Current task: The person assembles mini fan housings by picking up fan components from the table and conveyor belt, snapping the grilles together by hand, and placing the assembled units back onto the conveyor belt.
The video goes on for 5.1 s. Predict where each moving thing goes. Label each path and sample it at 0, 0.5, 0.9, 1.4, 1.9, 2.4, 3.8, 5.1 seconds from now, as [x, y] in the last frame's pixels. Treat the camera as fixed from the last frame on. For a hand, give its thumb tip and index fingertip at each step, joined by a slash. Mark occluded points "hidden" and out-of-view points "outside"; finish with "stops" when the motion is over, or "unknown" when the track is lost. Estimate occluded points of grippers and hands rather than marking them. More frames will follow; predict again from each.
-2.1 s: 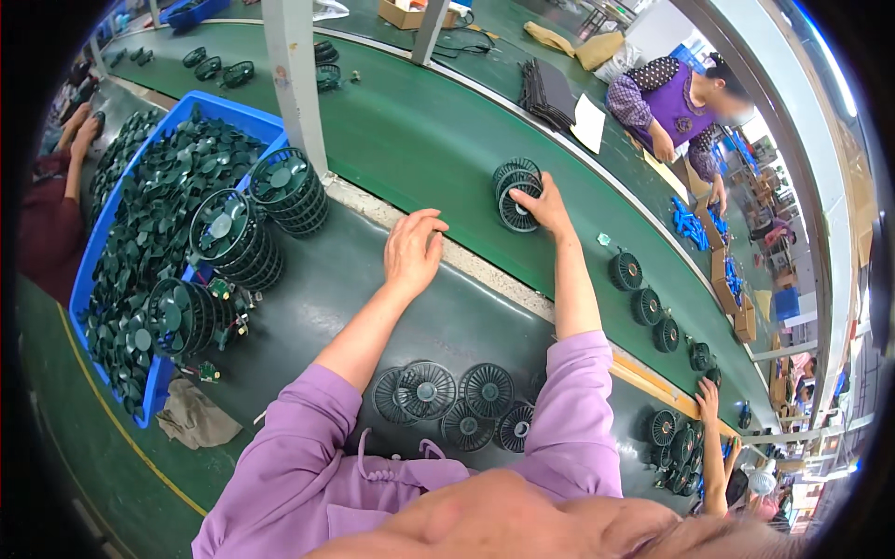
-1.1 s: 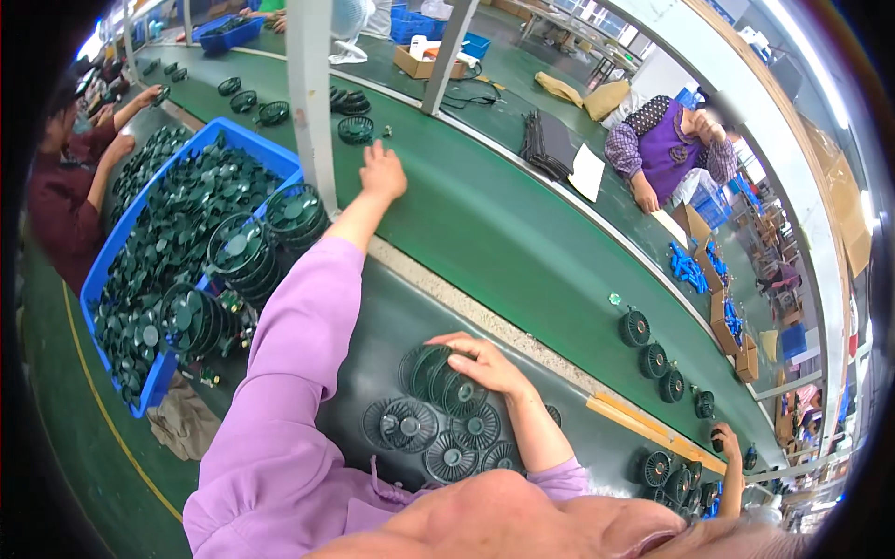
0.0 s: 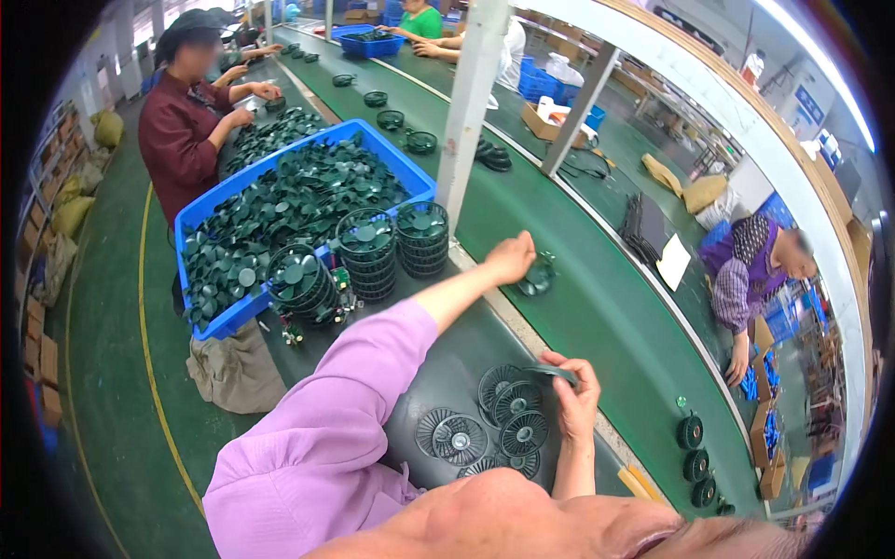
green fan housing with blades: [536, 274] [529, 359] [522, 349] [531, 322] [685, 465] stops
round green fan grille: [550, 373] [538, 360] [529, 349] [533, 323] hidden hidden hidden hidden
green fan housing with blades: [365, 232] [365, 232] [365, 232] [365, 232] [382, 228] [401, 223] [481, 362] [577, 407]
round green fan grille: hidden hidden hidden hidden [526, 428] [519, 395] [493, 355] hidden
round green fan grille: hidden hidden hidden hidden hidden hidden [517, 412] [476, 362]
left hand: [529, 254]/[523, 246] [532, 307]/[555, 321] [523, 303]/[538, 313] [517, 313]/[522, 301] [391, 219]/[423, 209] [389, 188]/[381, 177] [476, 359]/[483, 330] [301, 242]/[293, 231]
right hand: [552, 379]/[559, 367] [523, 376]/[544, 350] [508, 366]/[533, 323] [529, 335]/[540, 303] [541, 385]/[568, 351] [532, 394]/[541, 383] [489, 372]/[506, 333] [467, 382]/[480, 346]

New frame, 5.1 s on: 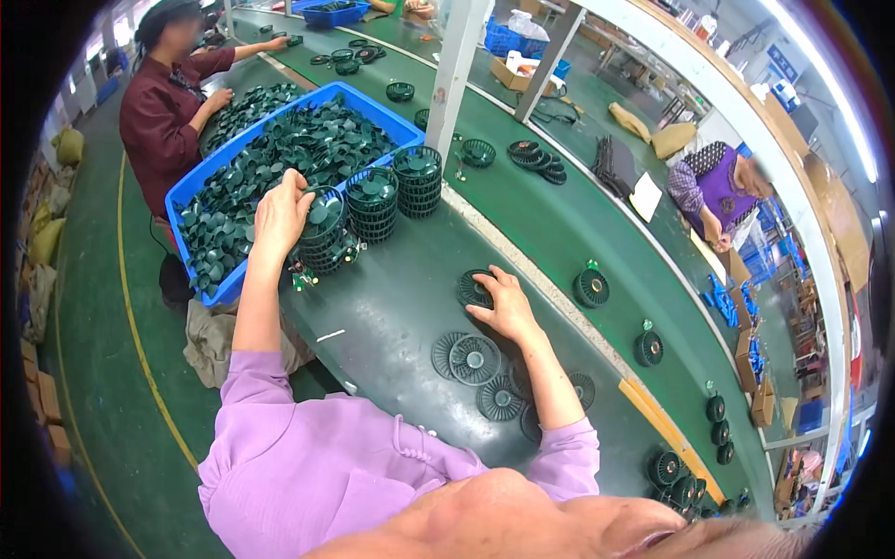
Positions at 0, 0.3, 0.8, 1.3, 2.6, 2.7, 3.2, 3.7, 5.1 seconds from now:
green fan housing with blades: [317, 214] [315, 215] [436, 264] [443, 276] [613, 268] [631, 288] [650, 301] stops
round green fan grille: [477, 291] [494, 273] [473, 268] [459, 276] hidden hidden hidden hidden hidden
green fan housing with blades: [477, 152] [477, 152] [477, 152] [477, 152] [477, 152] [477, 152] [559, 194] [560, 197] [562, 249]
stack of copper-ringed fan grilles: [537, 161] [537, 161] [537, 161] [537, 161] [537, 161] [537, 161] [586, 197] [571, 224] [549, 327]
left hand: [306, 193]/[298, 183] [307, 191]/[300, 183] [435, 236]/[440, 224] [437, 246]/[453, 245] [542, 226]/[541, 201] [527, 200]/[521, 176] [522, 208]/[523, 193] [532, 205]/[534, 203] [512, 234]/[533, 242]
right hand: [471, 310]/[479, 276] [490, 285]/[492, 266] [474, 271]/[492, 234] [451, 293]/[458, 247] [596, 262]/[616, 257] [615, 270]/[641, 269] [582, 191]/[613, 199] [568, 231]/[569, 219] [551, 267]/[563, 244]

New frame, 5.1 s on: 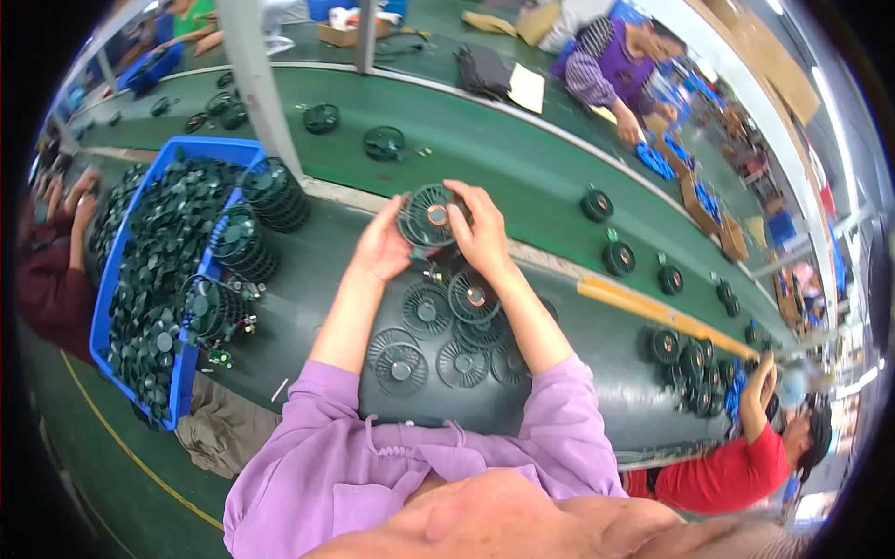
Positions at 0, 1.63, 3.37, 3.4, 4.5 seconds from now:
green fan housing with blades: [427, 219] [669, 273] stops
green fan housing with blades: [383, 143] [435, 163] [545, 204] [547, 212] [608, 230]
green fan housing with blades: [320, 119] [320, 119] [320, 119] [320, 119] [481, 226]
round green fan grille: hidden hidden [491, 294] [491, 294] [464, 230]
left hand: [396, 196]/[423, 193] [413, 152]/[407, 149] [438, 181]/[424, 162] [430, 172]/[414, 154] [424, 199]/[444, 200]
right hand: [451, 211]/[453, 183] [468, 330]/[466, 278] [532, 201]/[554, 179] [532, 209]/[553, 185] [434, 255]/[462, 200]

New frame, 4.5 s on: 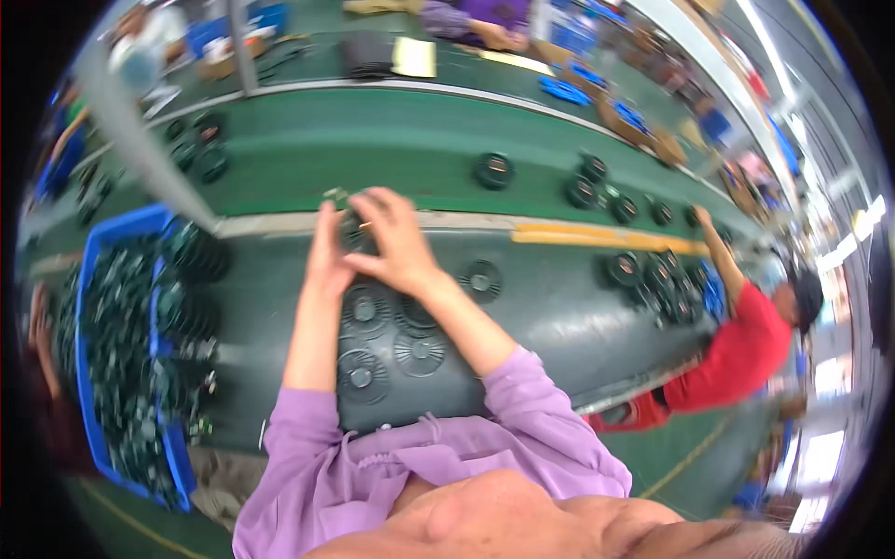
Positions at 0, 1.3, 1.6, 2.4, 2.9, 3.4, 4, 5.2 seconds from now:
green fan housing with blades: [351, 228] [368, 238] [393, 251] [628, 319] stops
round green fan grille: [364, 226] [360, 226] [388, 234] hidden hidden hidden hidden hidden
green fan housing with blades: [210, 165] [210, 165] [210, 165] [210, 165] [210, 165] [210, 165] [299, 178] [416, 252]
round green fan grille: [480, 281] [480, 281] [480, 281] [480, 281] [480, 281] [473, 283] [487, 261] [413, 250]
left hand: [314, 212]/[334, 205] [353, 231]/[355, 213] [378, 242]/[383, 224] [410, 340]/[416, 322] [378, 360]/[372, 337] [306, 220]/[298, 205] [288, 167]/[283, 165] [400, 254]/[385, 222]
right hand: [341, 264]/[345, 200] [367, 243]/[359, 213] [401, 265]/[399, 223] [572, 305]/[592, 294] [495, 309]/[504, 284] [455, 301]/[461, 274] [480, 264]/[484, 259] [421, 250]/[393, 227]

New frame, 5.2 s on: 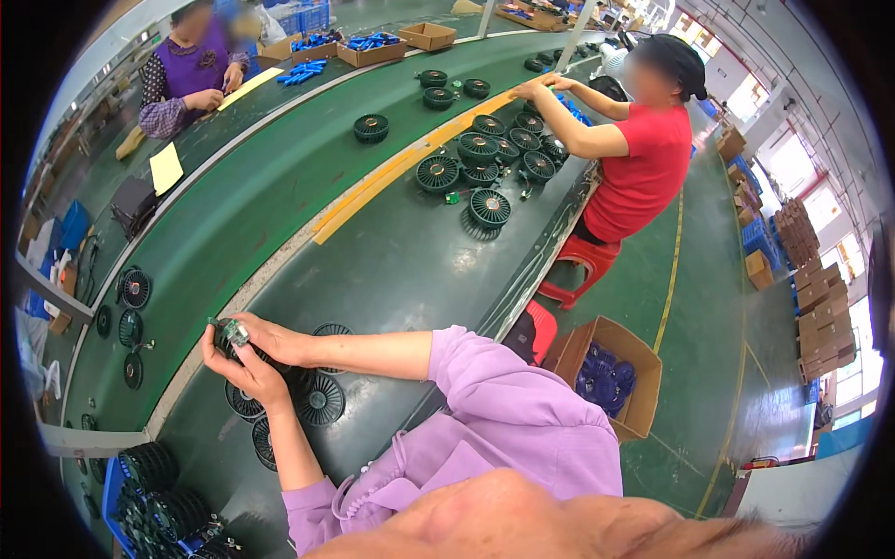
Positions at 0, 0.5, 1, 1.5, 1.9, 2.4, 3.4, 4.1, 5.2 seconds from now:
green fan housing with blades: [227, 338] [218, 349] [323, 246] [407, 214] stops
green fan housing with blades: [130, 328] [130, 328] [130, 328] [130, 328] [130, 328] [136, 302] [119, 399] [129, 398] [207, 329]
copper-ringed green fan grille: [136, 289] [136, 289] [136, 289] [136, 289] [164, 260] [188, 248] [224, 295] [224, 295] hidden
copper-ringed green fan grille: hidden hidden [126, 283] [126, 283] [126, 283] [148, 270] [191, 327] [191, 327] hidden
copper-ringed green fan grille: [133, 369] [133, 369] [133, 369] [133, 369] [142, 352] [153, 341] [212, 414] stops
copper-ringed green fan grille: [103, 320] [103, 320] [103, 320] [103, 320] [103, 320] [103, 320] [128, 276] [153, 309] [227, 273]
left hand: [234, 341]/[208, 328] [230, 350]/[206, 340] [252, 327]/[227, 311] [198, 358]/[185, 353] [167, 343]/[150, 343] [165, 297]/[159, 299] [151, 382]/[151, 370] [149, 379]/[149, 365] [198, 328]/[202, 320]
right hand: [242, 326]/[223, 321] [240, 349]/[218, 320] [323, 258]/[320, 223] [232, 264]/[223, 236] [157, 255]/[155, 223] [167, 259]/[164, 240] [147, 287]/[140, 272] [181, 269]/[189, 271] [235, 263]/[236, 262]

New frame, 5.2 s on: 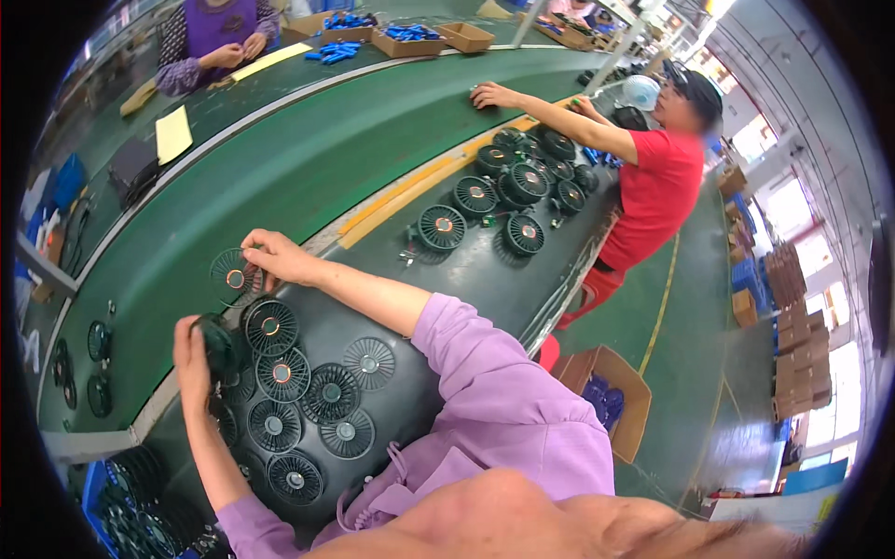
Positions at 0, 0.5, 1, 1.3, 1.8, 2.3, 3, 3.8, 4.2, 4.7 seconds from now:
green fan housing with blades: [214, 347] [212, 342] [220, 385] [205, 385] [224, 372] [401, 239] [401, 255] stops
copper-ringed green fan grille: [236, 277] [215, 328] [218, 370] [211, 367] [228, 354] [401, 239] [401, 254] stops
green fan housing with blades: [99, 340] [99, 340] [99, 340] [99, 340] [99, 340] [99, 340] [153, 269] [184, 271] [250, 318] [208, 374]
copper-ringed green fan grille: [271, 326] [271, 326] [271, 326] [271, 326] [271, 326] [271, 326] [269, 330] [253, 321] [237, 339] [223, 375]
left hand: [192, 330]/[196, 320] [172, 357]/[183, 328] [172, 368]/[193, 336] [204, 382]/[189, 353] [240, 355]/[213, 337] [195, 342]/[178, 327] [130, 285]/[120, 262] [158, 313]/[143, 298] [197, 349]/[211, 324] [187, 384]/[191, 353]
right hand: [241, 260]/[240, 258] [217, 330]/[203, 291] [239, 418]/[194, 349] [228, 393]/[198, 331] [248, 341]/[220, 304] [392, 252]/[392, 213] [279, 364]/[239, 324] [263, 352]/[224, 304] [248, 376]/[209, 319] [250, 425]/[200, 370]

